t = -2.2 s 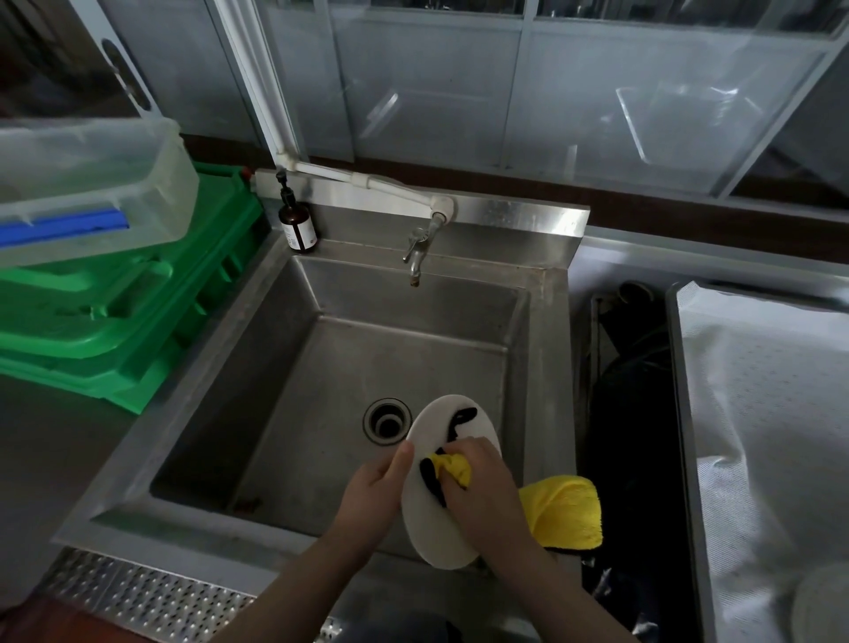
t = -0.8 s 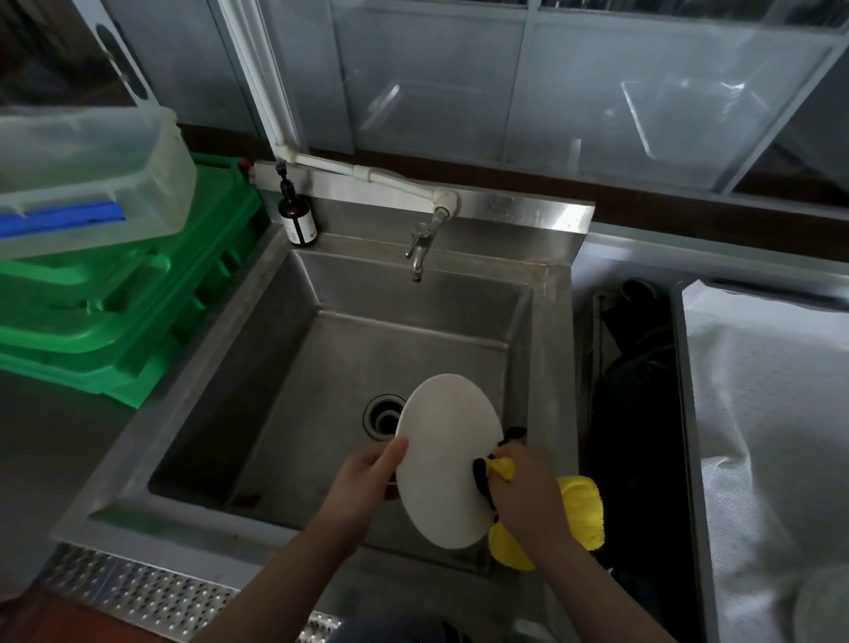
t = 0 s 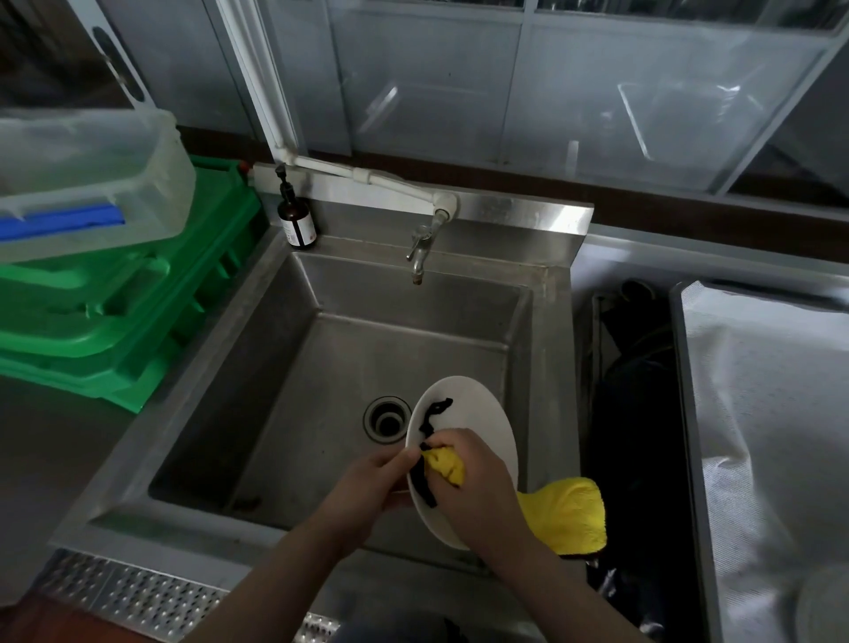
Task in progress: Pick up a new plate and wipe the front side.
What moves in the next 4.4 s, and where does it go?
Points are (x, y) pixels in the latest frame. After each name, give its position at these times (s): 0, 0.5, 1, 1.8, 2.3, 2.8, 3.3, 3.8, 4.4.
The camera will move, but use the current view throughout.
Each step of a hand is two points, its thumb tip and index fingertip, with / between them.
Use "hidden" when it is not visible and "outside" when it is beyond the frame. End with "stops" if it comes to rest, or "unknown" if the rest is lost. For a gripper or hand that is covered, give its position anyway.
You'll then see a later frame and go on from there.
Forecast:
white round plate: (462, 459) (443, 453) (438, 446) (451, 454) (453, 466) (436, 453) (441, 454) (446, 457) (434, 452)
yellow cloth with black trim: (544, 510) (549, 512) (563, 514) (551, 520) (551, 525) (564, 522) (554, 526) (541, 530) (548, 526)
left hand: (414, 446)/(433, 459) (394, 446)/(413, 459) (392, 449)/(408, 453) (409, 457)/(428, 461) (407, 458)/(429, 470) (388, 458)/(408, 463) (397, 460)/(415, 460) (404, 461)/(421, 468) (378, 449)/(399, 457)
right hand: (421, 461)/(427, 442) (430, 464)/(433, 454) (479, 472)/(477, 463) (432, 471)/(439, 459) (420, 484)/(425, 471) (472, 502)/(466, 491) (456, 504)/(453, 491) (416, 489)/(418, 476) (441, 525)/(432, 510)

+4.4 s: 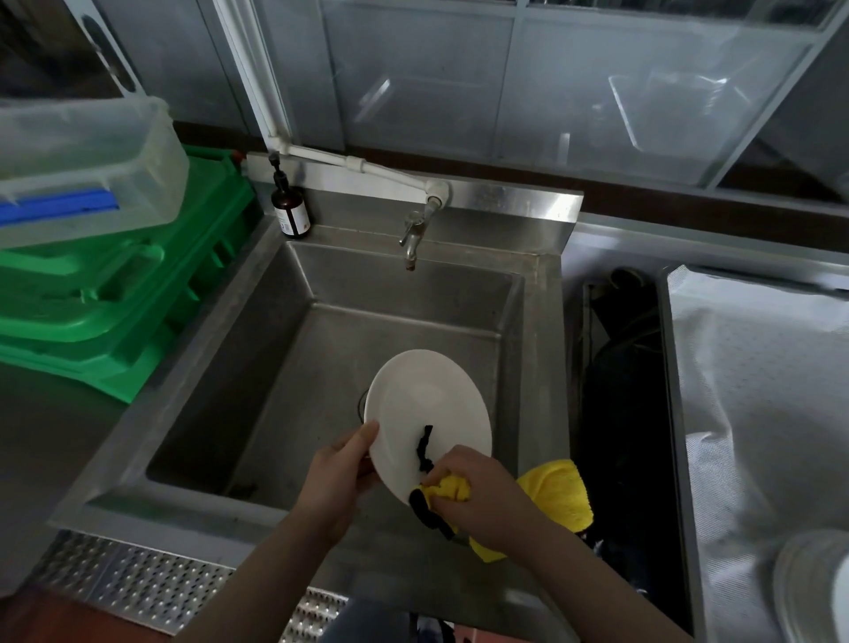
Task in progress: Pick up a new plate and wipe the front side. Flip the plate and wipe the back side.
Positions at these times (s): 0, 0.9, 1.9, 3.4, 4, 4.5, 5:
white round plate: (427, 428) (423, 425) (379, 398) (438, 429) (462, 442) (446, 429) (449, 445)
yellow cloth with black trim: (537, 496) (536, 493) (442, 424) (541, 488) (590, 476) stops
left hand: (373, 425)/(393, 434) (367, 428)/(386, 432) (327, 406)/(347, 408) (377, 425)/(399, 427) (390, 427)/(418, 436) (359, 409)/(393, 419) (360, 388)/(407, 415)
right hand: (434, 497)/(426, 483) (421, 493)/(414, 480) (428, 354)/(437, 338) (582, 473)/(581, 467) (533, 403)/(506, 419) (542, 399)/(511, 418) (499, 417)/(486, 443)

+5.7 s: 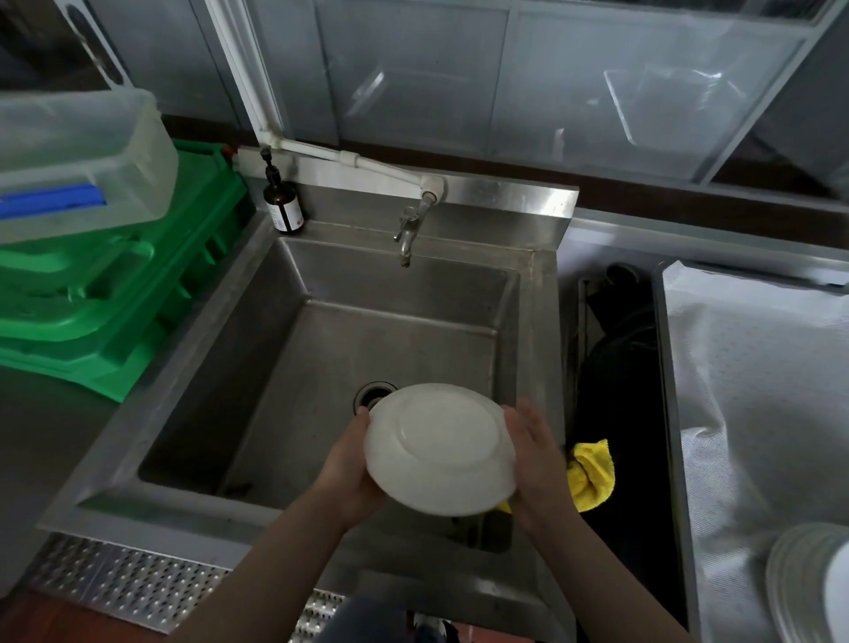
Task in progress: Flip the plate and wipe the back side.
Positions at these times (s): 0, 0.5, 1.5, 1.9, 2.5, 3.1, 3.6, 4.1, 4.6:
white round plate: (440, 448) (430, 442) (364, 428) (364, 425) (363, 427) (434, 444) (449, 429) (445, 430) (437, 432)
yellow cloth with black trim: (584, 477) (584, 477) (555, 484) (551, 484) (489, 458) (516, 446) (511, 404) (524, 413) (493, 431)
left hand: (365, 411)/(406, 413) (357, 407)/(390, 409) (300, 393)/(326, 401) (303, 387)/(328, 399) (299, 394)/(327, 402) (379, 396)/(402, 410) (403, 378)/(422, 409) (403, 372)/(424, 399) (400, 378)/(416, 406)
right hand: (507, 406)/(513, 403) (508, 404)/(492, 394) (475, 469)/(481, 449) (467, 471)/(468, 468) (484, 428)/(477, 411) (522, 407)/(524, 391) (519, 377)/(516, 352) (453, 373)/(447, 335) (478, 373)/(475, 342)

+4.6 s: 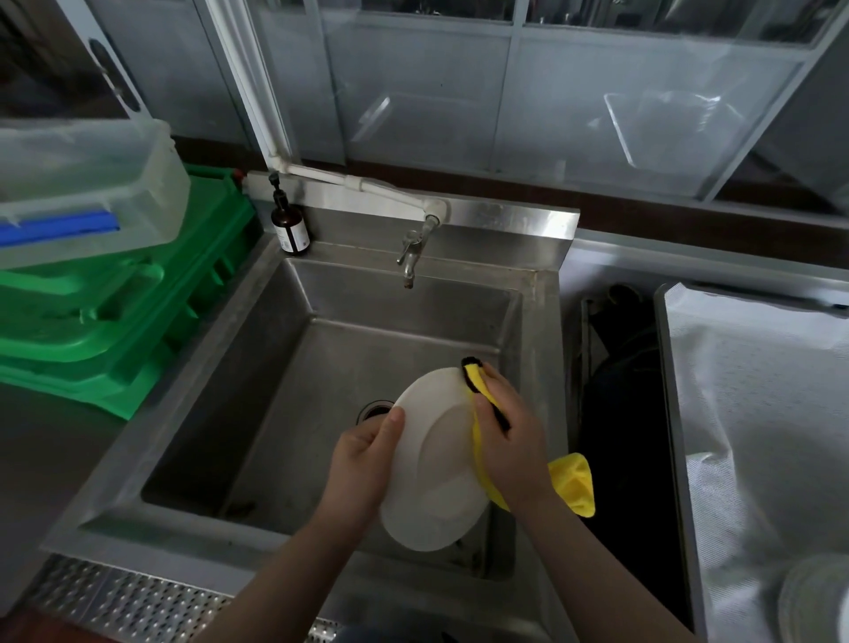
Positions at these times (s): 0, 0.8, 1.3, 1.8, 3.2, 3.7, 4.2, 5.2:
white round plate: (438, 459) (428, 463) (430, 462) (426, 457) (442, 435) (431, 427) (437, 431) (427, 427)
yellow cloth with black trim: (494, 457) (518, 472) (520, 476) (476, 468) (505, 475) (491, 474) (501, 467) (482, 488)
left hand: (400, 404)/(417, 431) (388, 407)/(411, 438) (386, 410)/(414, 433) (373, 407)/(397, 438) (383, 417)/(411, 423) (372, 403)/(402, 407) (381, 412)/(407, 416) (365, 418)/(403, 429)
right hand: (479, 397)/(476, 366) (438, 414)/(427, 381) (442, 423)/(429, 391) (479, 423)/(480, 397) (413, 454)/(395, 425) (490, 429)/(478, 407) (512, 410)/(499, 397) (392, 488)/(381, 467)

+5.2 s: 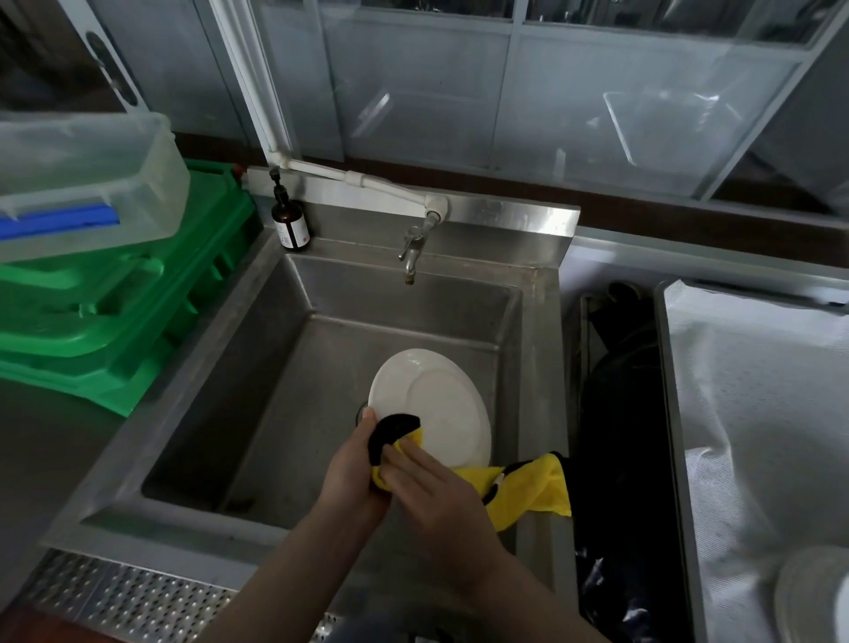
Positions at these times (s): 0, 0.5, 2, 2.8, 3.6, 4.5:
white round plate: (430, 422) (427, 425) (415, 422) (408, 428) (410, 427) (400, 419)
yellow cloth with black trim: (486, 481) (505, 482) (508, 482) (503, 482) (488, 483) (500, 485)
left hand: (369, 412)/(406, 423) (361, 416)/(390, 419) (346, 414)/(388, 417) (340, 420)/(369, 415) stops
right hand: (395, 482)/(384, 461) (443, 455)/(428, 435) (423, 469)/(406, 440) (450, 457)/(435, 437) (493, 436)/(484, 409) (424, 504)/(401, 481)

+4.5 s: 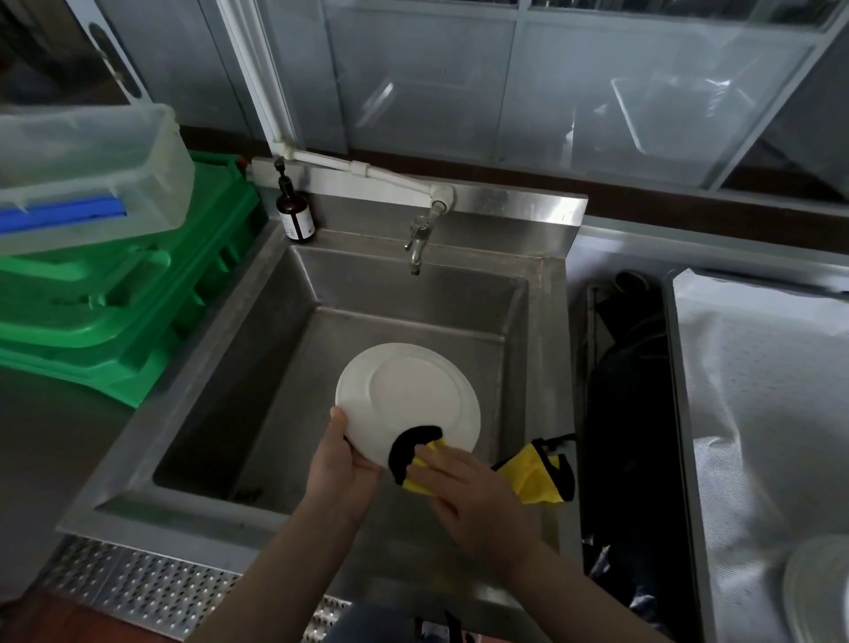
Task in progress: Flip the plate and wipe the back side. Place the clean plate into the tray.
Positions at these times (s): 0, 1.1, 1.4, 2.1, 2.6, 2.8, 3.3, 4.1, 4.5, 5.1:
white round plate: (407, 408) (407, 410) (397, 402) (376, 403) (401, 418) (415, 424) (433, 440) (452, 456) (463, 434) (453, 467)
yellow cloth with black trim: (507, 473) (487, 476) (475, 481) (443, 491) (507, 485) (531, 487) (540, 500) (534, 525) stops
left hand: (341, 406)/(370, 402) (343, 416)/(360, 407) (336, 414)/(348, 404) (314, 407)/(329, 402) (331, 406)/(350, 404) (341, 408)/(365, 403) (361, 416)/(388, 412) (380, 424)/(406, 427) (412, 431)/(406, 433) (391, 444)/(404, 417)
right hand: (432, 492)/(409, 469) (490, 446)/(488, 414) (474, 461)/(466, 426) (447, 484)/(431, 450) (525, 451)/(526, 429) (571, 452)/(571, 427) (594, 472)/(600, 455) (525, 418)/(500, 426) (549, 397)/(528, 413) (515, 420)/(498, 421)

